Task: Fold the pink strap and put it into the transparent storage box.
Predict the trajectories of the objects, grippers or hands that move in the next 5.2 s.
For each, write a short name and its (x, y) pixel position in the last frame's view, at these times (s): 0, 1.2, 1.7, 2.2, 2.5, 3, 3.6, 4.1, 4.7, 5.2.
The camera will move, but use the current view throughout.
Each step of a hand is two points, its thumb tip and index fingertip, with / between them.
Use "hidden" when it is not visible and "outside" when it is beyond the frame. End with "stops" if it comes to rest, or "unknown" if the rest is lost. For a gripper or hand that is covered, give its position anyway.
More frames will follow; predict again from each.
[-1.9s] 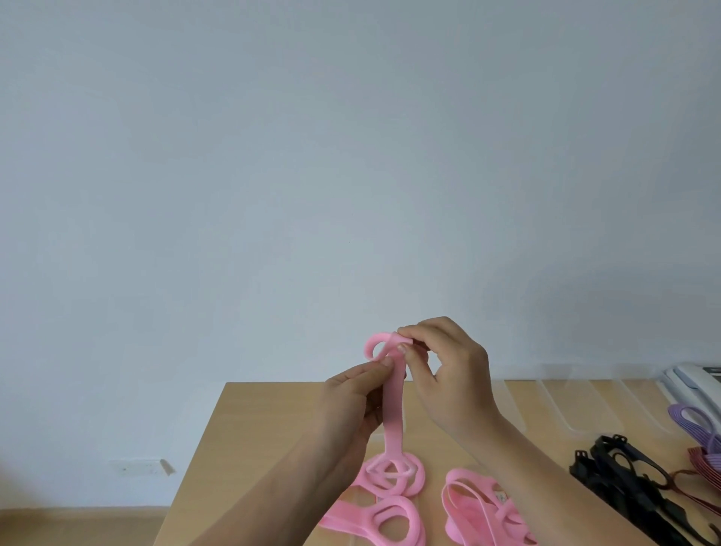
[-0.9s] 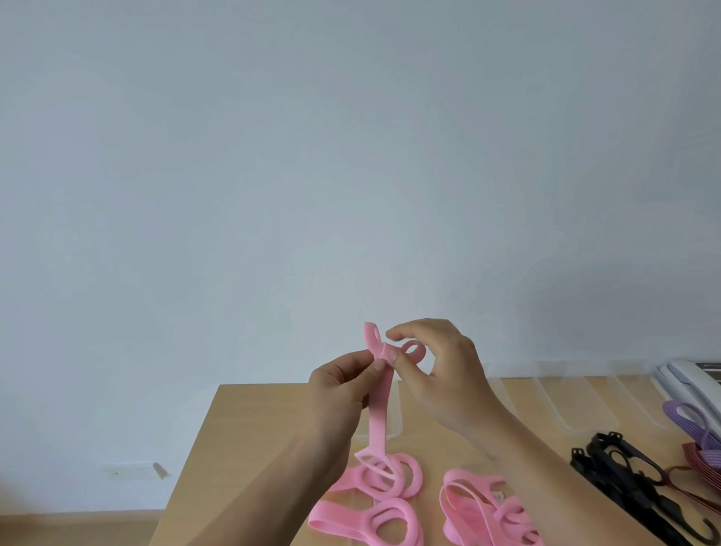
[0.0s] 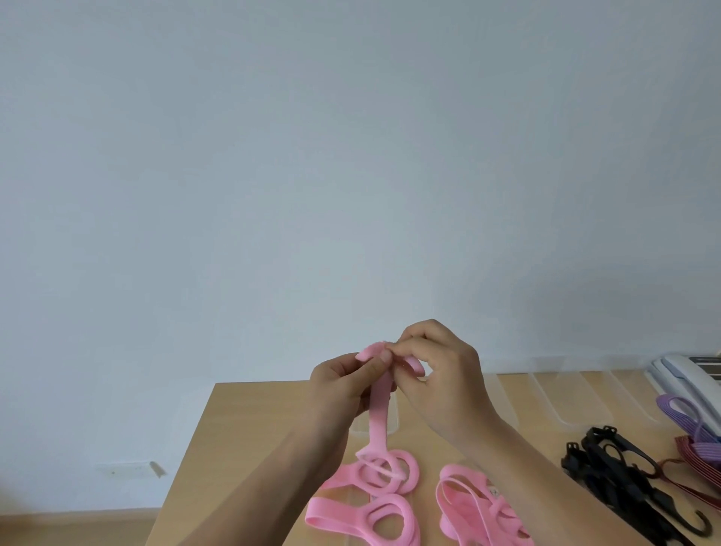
pink silicone strap with loop handles: (380, 396) (378, 398) (376, 395) (382, 393) (380, 388) (383, 394) (388, 388) (393, 393) (394, 386) (391, 383)
left hand: (387, 353)/(399, 365) (392, 355)/(400, 369) (387, 367)/(399, 365) (386, 362)/(395, 384) (391, 356)/(395, 372) (393, 363)/(400, 374) (392, 362)/(407, 371) (397, 363)/(410, 374) (395, 378)/(402, 387) (389, 366)/(407, 377)
right hand: (398, 356)/(390, 354) (401, 359)/(392, 347) (390, 357)/(383, 356) (393, 360)/(392, 354) (391, 363)/(388, 355) (394, 352)/(386, 348) (399, 366)/(394, 352) (400, 368)/(398, 355) (401, 371)/(388, 360) (402, 382)/(393, 373)

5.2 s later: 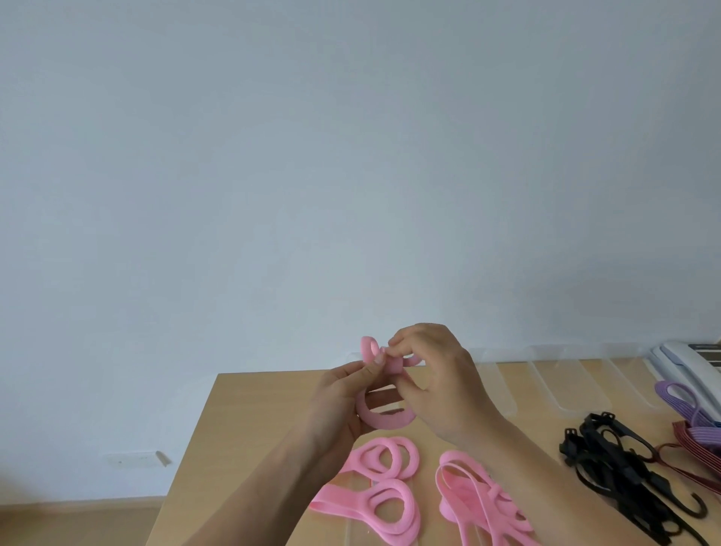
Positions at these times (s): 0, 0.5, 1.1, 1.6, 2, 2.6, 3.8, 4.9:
pink silicone strap with loop handles: (390, 369) (374, 386) (333, 418) (360, 379) (360, 370) (365, 366) (338, 378) hidden
pink silicone strap with loop handles: (364, 505) (364, 505) (364, 505) (364, 505) (364, 505) (364, 505) (351, 410) (377, 392)
left hand: (387, 353)/(405, 364) (374, 363)/(394, 377) (334, 381)/(359, 405) (340, 371)/(349, 391) (345, 396)/(346, 393) (337, 394)/(338, 393) (361, 412)/(360, 422) (375, 348)/(394, 347)
right hand: (400, 369)/(391, 359) (386, 388)/(373, 382) (346, 442)/(337, 414) (369, 395)/(363, 377) (371, 381)/(365, 377) (385, 377)/(385, 370) (400, 362)/(389, 348) (394, 341)/(388, 335)

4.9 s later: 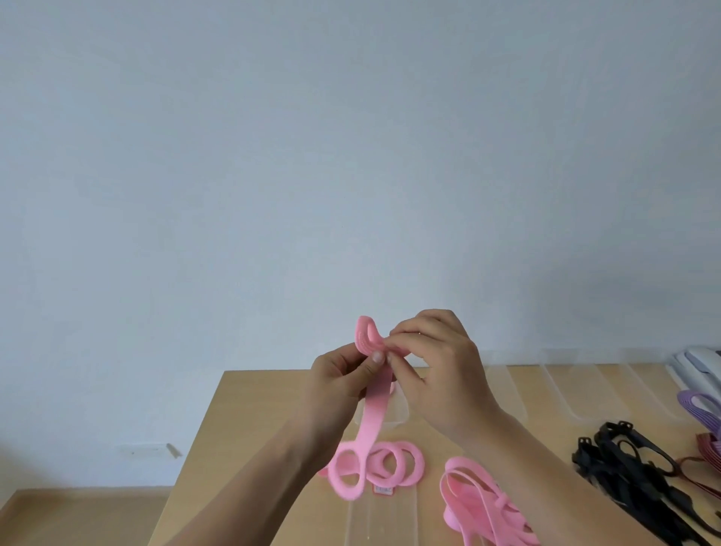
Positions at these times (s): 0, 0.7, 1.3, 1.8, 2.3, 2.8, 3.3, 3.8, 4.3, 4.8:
pink silicone strap with loop handles: (376, 400) (393, 386) (400, 410) (395, 439) (391, 414) (391, 407) (396, 417) (390, 418) (399, 422) (396, 421)
left hand: (375, 354)/(395, 353) (382, 375)/(403, 370) (390, 382)/(406, 370) (403, 382)/(416, 390) (397, 368)/(412, 375) (390, 376)/(407, 379) (410, 390)/(413, 404) (394, 373)/(407, 385) (405, 383)/(416, 408) (397, 388)/(410, 398)
right hand: (395, 347)/(388, 341) (407, 353)/(406, 354) (409, 373)/(401, 369) (414, 365)/(406, 354) (411, 369)/(410, 366) (408, 369)/(402, 353) (420, 370)/(415, 362) (413, 377)/(405, 367) (415, 371)/(410, 353) (414, 377)/(403, 360)

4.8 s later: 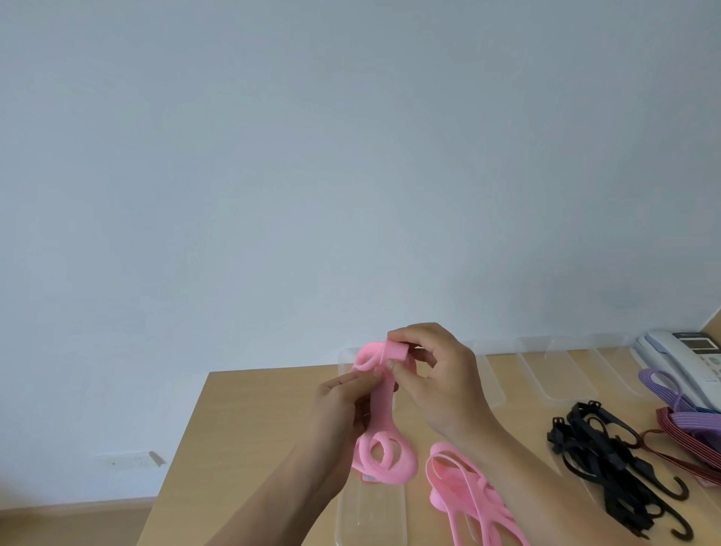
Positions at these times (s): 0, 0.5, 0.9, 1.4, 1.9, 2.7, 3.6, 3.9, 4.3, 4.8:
pink silicone strap with loop handles: (382, 403) (382, 401) (382, 401) (376, 401) (371, 393) (356, 380) (339, 402) (356, 395) stops
left hand: (382, 372)/(394, 381) (383, 364)/(395, 381) (388, 377)/(402, 370) (386, 365)/(390, 395) (377, 364)/(385, 390) (347, 357)/(374, 379) (336, 372)/(359, 379) (348, 363)/(367, 381) (343, 387)/(337, 384) (339, 394)/(336, 390)
right hand: (398, 361)/(387, 344) (395, 369)/(388, 357) (388, 364)/(381, 359) (388, 358)/(383, 369) (374, 379)/(380, 363) (367, 375)/(357, 359) (338, 414)/(334, 388) (360, 402)/(356, 382) (365, 398)/(362, 380) (362, 397)/(360, 376)

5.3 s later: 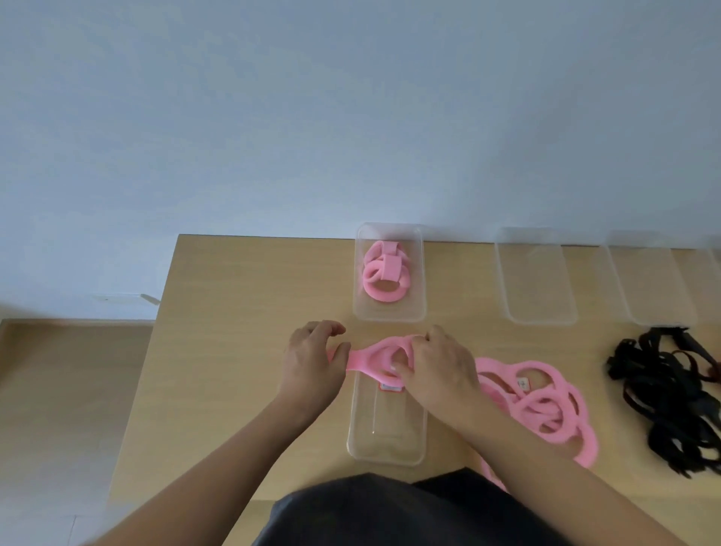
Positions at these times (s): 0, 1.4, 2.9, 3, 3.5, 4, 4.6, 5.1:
pink silicone strap with loop handles: (374, 359) (550, 453) (545, 450) (553, 448) (536, 401) (551, 394) (512, 431) (509, 425)
left hand: (340, 347)/(341, 332) (650, 284)/(647, 240) (563, 270)/(581, 280) (577, 303)/(592, 292) (557, 330)/(555, 258) (584, 380)/(572, 384) (597, 354)/(562, 370) (533, 338)/(566, 366)
right hand: (400, 349)/(411, 344) (695, 244)/(711, 184) (603, 290)/(613, 325) (587, 304)/(591, 333) (585, 314)/(576, 261) (609, 325)/(611, 329) (574, 348)/(574, 356) (575, 333)/(557, 354)

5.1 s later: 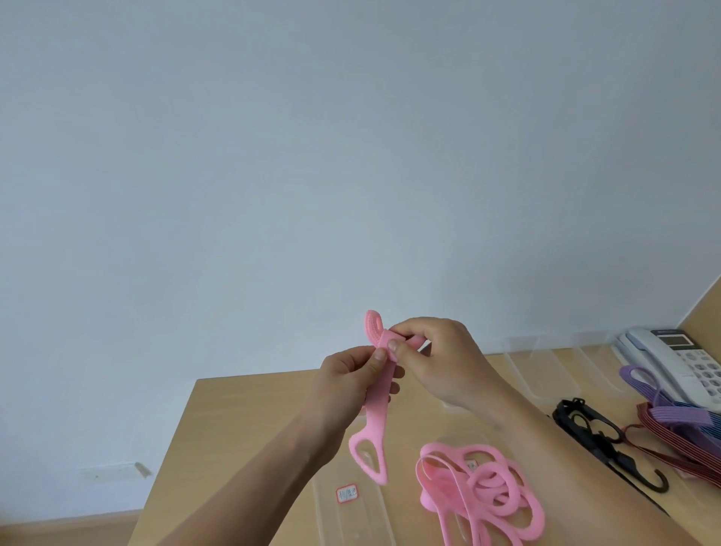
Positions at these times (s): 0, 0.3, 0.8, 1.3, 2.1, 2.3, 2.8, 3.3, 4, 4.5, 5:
pink silicone strap with loop handles: (379, 391) (377, 388) (379, 390) (378, 390) (385, 401) (382, 394) (380, 399) (380, 399) (377, 394) (363, 392) (316, 418)
left hand: (382, 349)/(401, 362) (388, 355)/(394, 377) (385, 346)/(393, 354) (385, 356)/(390, 356) (389, 370)/(401, 371) (387, 352)/(402, 374) (394, 372)/(395, 374) (383, 359)/(400, 381) (382, 395)/(388, 375) (340, 358)/(379, 376) (321, 396)/(347, 389)
right hand: (392, 340)/(387, 349) (395, 346)/(388, 346) (393, 357)/(382, 344) (392, 362)/(400, 361) (402, 357)/(388, 349) (399, 369)/(385, 353) (399, 357)/(393, 357) (398, 379)/(391, 367) (382, 379)/(379, 372) (369, 385)/(365, 367) (334, 404)/(325, 400)

